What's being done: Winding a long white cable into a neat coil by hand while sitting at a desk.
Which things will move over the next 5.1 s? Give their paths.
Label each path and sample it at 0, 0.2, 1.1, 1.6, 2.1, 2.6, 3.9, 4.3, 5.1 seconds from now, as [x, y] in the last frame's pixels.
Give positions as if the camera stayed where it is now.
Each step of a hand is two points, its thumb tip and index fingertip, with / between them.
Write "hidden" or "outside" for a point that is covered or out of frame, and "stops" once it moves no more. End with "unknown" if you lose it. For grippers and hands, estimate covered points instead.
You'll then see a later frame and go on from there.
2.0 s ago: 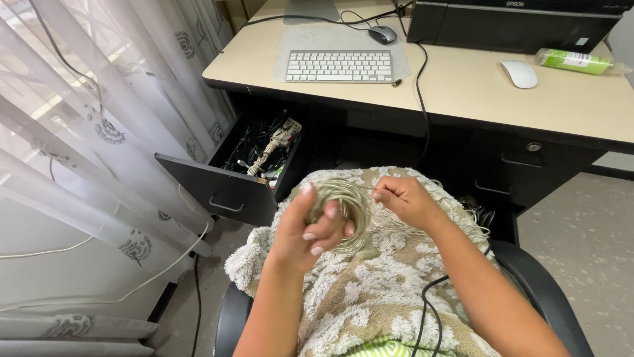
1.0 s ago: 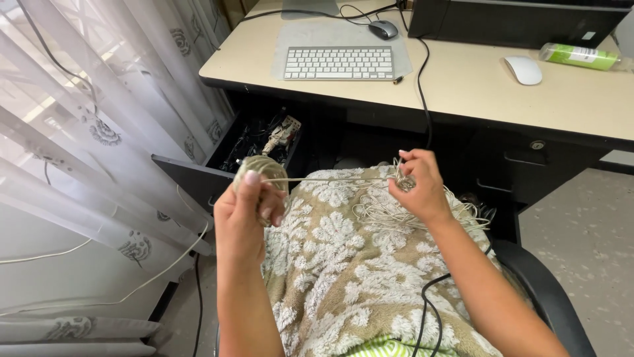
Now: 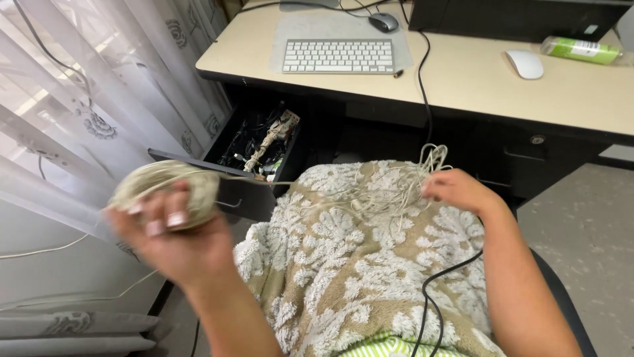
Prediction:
long white cable: [166, 193] [230, 189] [118, 233] [308, 205] [366, 232] [344, 206] [334, 182] [382, 223] [324, 239]
left hand: [109, 218]/[145, 211] [173, 199]/[205, 207] [62, 308]/[58, 276] [352, 216]/[316, 229] [372, 224]/[362, 256] [328, 191]/[360, 193] [347, 191]/[356, 172] [393, 247]/[374, 244] [332, 264]/[304, 272]
right hand: [428, 190]/[420, 192] [374, 219]/[361, 167] [426, 189]/[416, 169] [404, 224]/[368, 209] [410, 201]/[404, 225] [371, 212]/[369, 232] [362, 244]/[364, 249] [398, 239]/[397, 243] [427, 156]/[434, 163]

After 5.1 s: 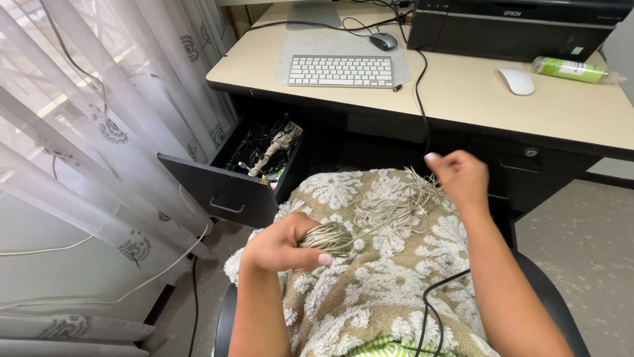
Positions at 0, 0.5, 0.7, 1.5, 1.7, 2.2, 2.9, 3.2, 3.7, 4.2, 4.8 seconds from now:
long white cable: [327, 239] [329, 208] [362, 219] [273, 180] [337, 173] [392, 232] [266, 188] [292, 184] [334, 213] [285, 172] [373, 224]
left hand: [336, 259]/[308, 266] [353, 240]/[324, 234] [370, 249]/[357, 246] [300, 190]/[306, 168] [368, 196]/[349, 199] [398, 250]/[382, 255] [244, 180]/[270, 184] [296, 190]/[310, 200] [328, 214]/[344, 222] [317, 180]/[312, 180] [378, 226]/[378, 248]
right hand: [427, 162]/[434, 169] [382, 228]/[371, 229] [390, 213]/[382, 213] [358, 243]/[362, 254] [385, 228]/[384, 237] [410, 215]/[427, 224] [428, 185]/[428, 188] [407, 213]/[400, 166] [381, 192]/[371, 199] [366, 267]/[369, 279] [390, 200]/[395, 214]

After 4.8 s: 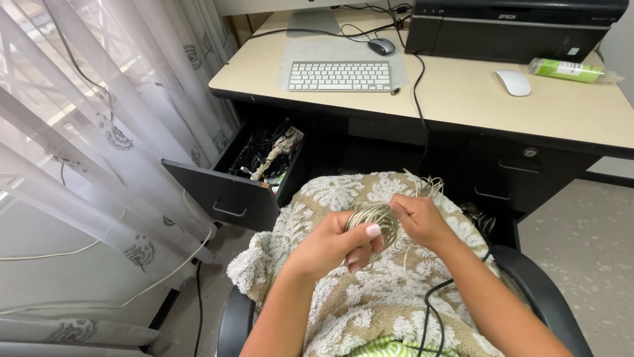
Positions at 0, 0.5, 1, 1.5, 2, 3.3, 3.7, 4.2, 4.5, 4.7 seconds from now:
long white cable: [373, 227] [261, 218] [298, 198] [332, 199] [373, 228] [380, 233] [381, 225] [382, 211] [336, 192] [346, 196]
left hand: [378, 229]/[378, 252] [200, 216]/[224, 243] [288, 203]/[310, 217] [354, 214]/[349, 226] [393, 266]/[374, 259] [389, 229]/[388, 254] [399, 240]/[384, 254] [393, 214]/[395, 227] [330, 192]/[342, 177] [371, 203]/[362, 190]
right hand: [391, 204]/[396, 217] [406, 203]/[410, 196] [383, 217]/[389, 179] [398, 210]/[383, 236] [435, 229]/[420, 237] [397, 222]/[412, 231] [401, 202]/[375, 219] [410, 210]/[379, 223] [367, 225]/[369, 234] [370, 230]/[376, 232]

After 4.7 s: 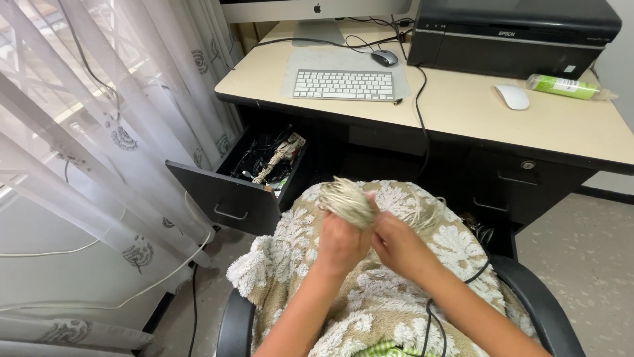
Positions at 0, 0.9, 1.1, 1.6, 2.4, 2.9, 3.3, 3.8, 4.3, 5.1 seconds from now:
long white cable: [347, 202] [263, 187] [213, 199] [247, 203] [222, 223] [334, 208] [370, 230] [325, 198] [377, 244] [305, 218]
left hand: [371, 209]/[363, 196] [271, 179]/[273, 180] [214, 189]/[216, 195] [244, 200]/[254, 214] [238, 228]/[243, 218] [370, 247]/[344, 238] [368, 221]/[392, 238] [312, 190]/[338, 181] [378, 229]/[399, 254] [279, 221]/[311, 235]
right hand: [370, 236]/[375, 239] [416, 194]/[412, 206] [447, 188]/[442, 199] [324, 245]/[318, 223] [400, 208]/[383, 176] [407, 219]/[389, 240] [431, 168]/[416, 180] [355, 258]/[356, 276] [383, 232]/[408, 235] [388, 219]/[388, 204]

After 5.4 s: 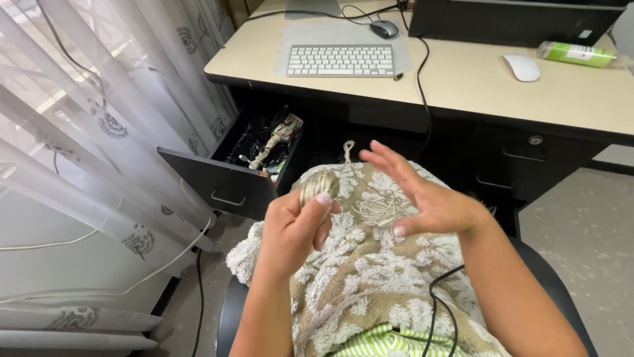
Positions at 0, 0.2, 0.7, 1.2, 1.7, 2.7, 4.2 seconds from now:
long white cable: [319, 189] [338, 199] [354, 230] [259, 174] [378, 220] [320, 178] [349, 187]
left hand: [326, 197]/[338, 219] [345, 205]/[344, 236] [344, 224]/[360, 253] [213, 175]/[246, 157] [391, 218]/[385, 246] [351, 197]/[356, 181] [372, 199]/[362, 199]
right hand: [388, 241]/[366, 149] [365, 217]/[350, 187] [371, 202]/[370, 214] [350, 238]/[354, 251] [394, 232]/[411, 236] [362, 227]/[357, 219] [360, 231]/[370, 210]

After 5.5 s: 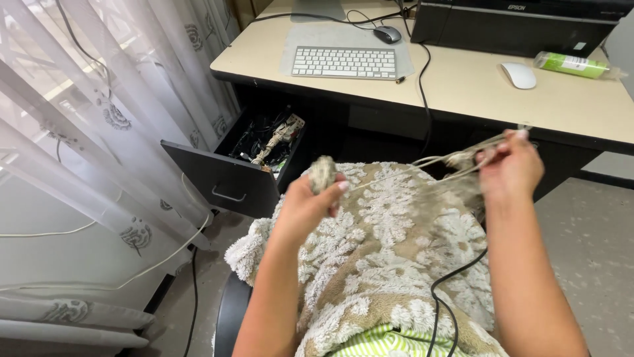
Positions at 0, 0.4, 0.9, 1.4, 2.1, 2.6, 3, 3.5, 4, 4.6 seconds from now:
long white cable: [323, 177] [286, 169] [313, 169] [385, 201] [335, 180] [391, 212] [395, 217] [372, 214] [220, 233] [324, 194]
left hand: [343, 189]/[345, 187] [297, 161]/[300, 159] [339, 173]/[335, 166] [391, 200]/[393, 230] [322, 167]/[355, 166] [393, 219]/[385, 233] [408, 247]/[397, 241] [379, 232]/[379, 225] [172, 264]/[176, 267] [352, 203]/[343, 216]
right hand: [517, 135]/[508, 137] [445, 150]/[438, 154] [364, 221]/[350, 198] [429, 180]/[421, 184] [355, 228]/[358, 246] [384, 244]/[406, 245] [386, 241]/[412, 242] [403, 193]/[403, 191] [421, 180]/[423, 165] [378, 231]/[356, 200]

